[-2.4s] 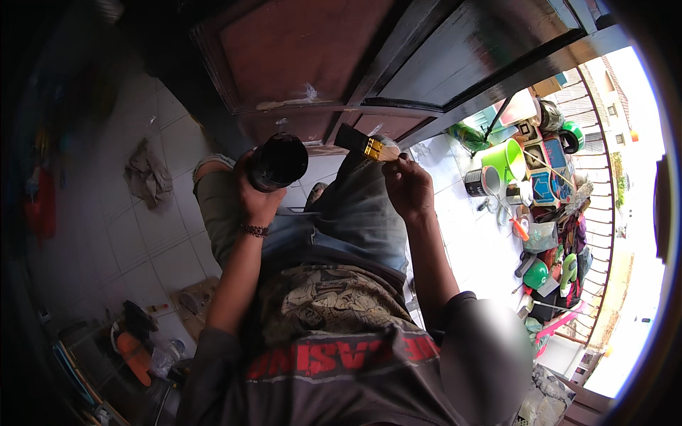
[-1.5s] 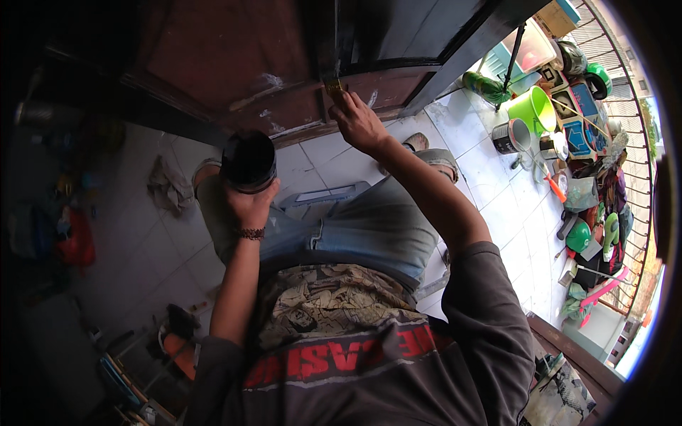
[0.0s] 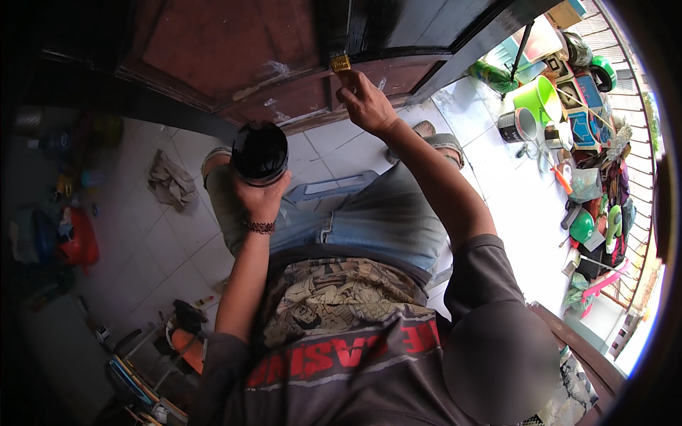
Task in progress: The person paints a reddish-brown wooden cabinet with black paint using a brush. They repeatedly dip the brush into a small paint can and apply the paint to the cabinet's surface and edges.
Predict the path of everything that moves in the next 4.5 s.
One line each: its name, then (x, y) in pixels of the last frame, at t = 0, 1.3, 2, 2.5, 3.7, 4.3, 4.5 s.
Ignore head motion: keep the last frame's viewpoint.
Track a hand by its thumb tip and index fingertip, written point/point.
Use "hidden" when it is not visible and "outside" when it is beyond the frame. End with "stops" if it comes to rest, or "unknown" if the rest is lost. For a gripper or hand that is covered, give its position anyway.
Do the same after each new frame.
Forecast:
small black paint can: (260, 154) (259, 154) (259, 158) (256, 157) (244, 164) stops
paintbrush with red-tipped handle: (341, 66) (341, 77) (338, 92) (347, 101) (344, 93) (343, 83) (348, 54)
left hand: (288, 172)/(246, 152) (290, 171)/(249, 151) (289, 174)/(248, 147) (288, 170)/(249, 146) (274, 177)/(238, 154) (280, 180)/(238, 152) (279, 181)/(236, 152)
right hand: (349, 98)/(342, 95) (345, 114)/(337, 105) (342, 127)/(335, 119) (341, 118)/(344, 109) (344, 93)/(346, 93) (346, 78)/(349, 76) (341, 43)/(345, 42)

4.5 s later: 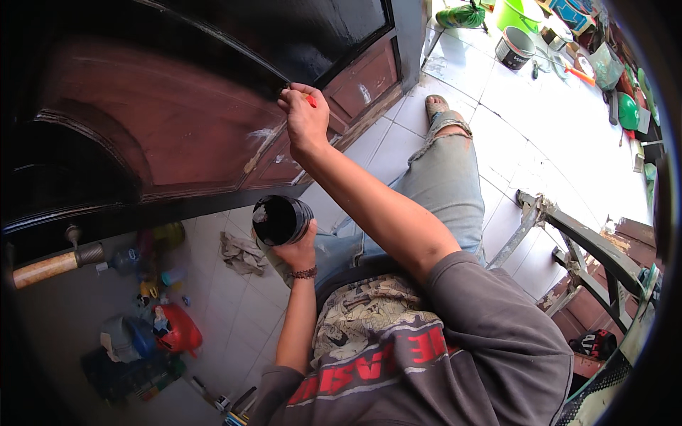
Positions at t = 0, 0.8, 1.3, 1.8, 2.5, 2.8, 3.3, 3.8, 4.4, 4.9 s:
small black paint can: (281, 220) (286, 220) (285, 220) (299, 204) (307, 203) (308, 204) (304, 209) stops
paintbrush with red-tipped handle: (298, 95) (215, 28) (354, 157) (320, 133) (296, 208) (298, 209) (307, 214) (302, 216) (295, 216) (280, 216)
left hand: (312, 222)/(269, 214) (316, 220)/(272, 215) (315, 220)/(270, 216) (316, 215)/(277, 204) (315, 209)/(279, 202) (313, 210)/(277, 203) (312, 210)/(275, 204) stops
right hand: (286, 91)/(291, 87) (192, 28)/(192, 26) (346, 145)/(347, 145) (345, 134)/(345, 121) (318, 211)/(307, 197) (315, 212)/(303, 204) (311, 219)/(299, 217) (304, 217)/(296, 216) (294, 219)/(285, 217) (292, 220)/(278, 224)

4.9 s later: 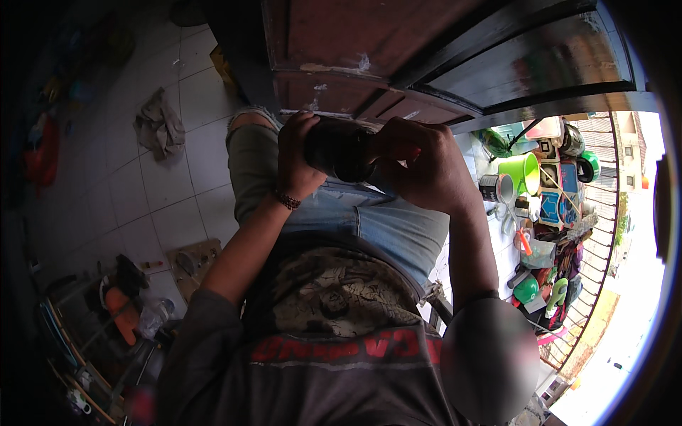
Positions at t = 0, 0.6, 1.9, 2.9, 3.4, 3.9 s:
small black paint can: (338, 149) (340, 147) (340, 142) (339, 140) (327, 137) (324, 135)
paintbrush with red-tipped handle: (382, 148) (382, 159) (381, 135) (384, 145) (413, 128) hidden
left hand: (333, 154)/(317, 119) (331, 149)/(317, 119) (326, 145)/(315, 115) (323, 143)/(314, 115) (335, 155)/(317, 117) (333, 151)/(317, 120)
right hand: (385, 161)/(374, 152) (396, 167)/(384, 173) (383, 141)/(387, 127) (396, 144)/(394, 130) (442, 133)/(434, 129) unknown

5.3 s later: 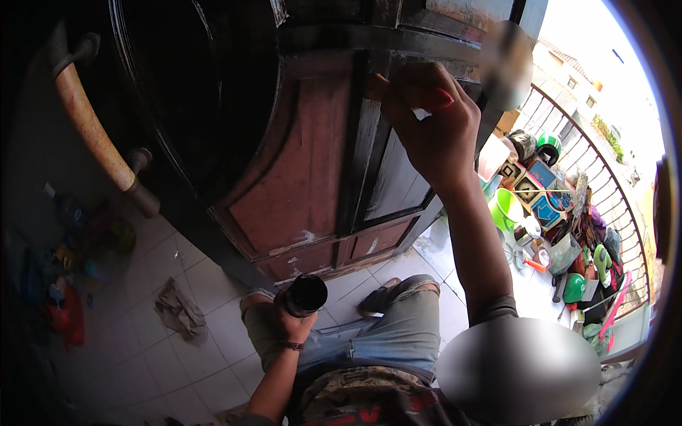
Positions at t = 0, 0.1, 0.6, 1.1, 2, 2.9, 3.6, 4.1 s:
paintbrush with red-tipped handle: (389, 91) (405, 60) (377, 98) (355, 99) (375, 102) (397, 77) (408, 77) (405, 65)
right hand: (388, 94)/(396, 79) (401, 66)/(409, 53) (368, 157)/(361, 141) (344, 171)/(342, 152) (395, 130)/(390, 128) (416, 107)/(400, 111) (432, 116)/(413, 115) (426, 96)/(407, 88)

